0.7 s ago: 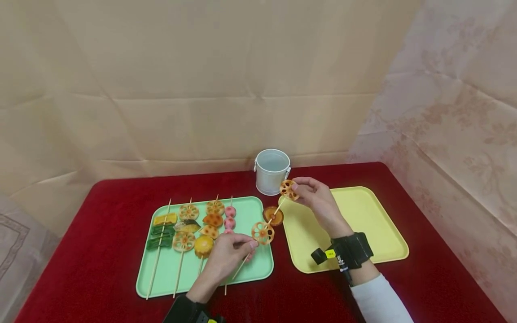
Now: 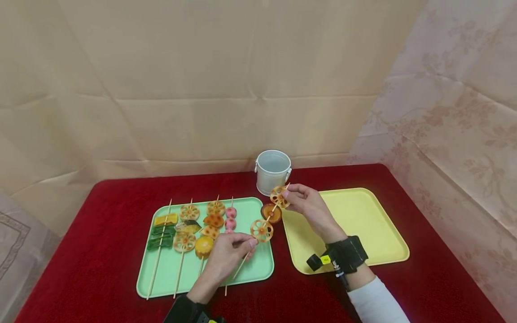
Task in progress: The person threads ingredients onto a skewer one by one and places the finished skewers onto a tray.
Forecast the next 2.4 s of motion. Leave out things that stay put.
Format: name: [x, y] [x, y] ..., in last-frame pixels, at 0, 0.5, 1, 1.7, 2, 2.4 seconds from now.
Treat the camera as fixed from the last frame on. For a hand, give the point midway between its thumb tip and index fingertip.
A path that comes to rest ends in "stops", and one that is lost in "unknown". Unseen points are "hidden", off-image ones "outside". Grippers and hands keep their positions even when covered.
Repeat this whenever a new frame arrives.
wooden skewer with lotus root and mushroom: [262, 230] [254, 221] [251, 214] [254, 218] [255, 227] [248, 243]
lotus root slice: [280, 197] [264, 186] [254, 175] [257, 179] [255, 189] [243, 208]
left hand: [259, 242] [252, 234] [252, 225] [255, 228] [236, 227] [217, 214]
right hand: [284, 191] [283, 197] [258, 244] [250, 247] [252, 260] [251, 274]

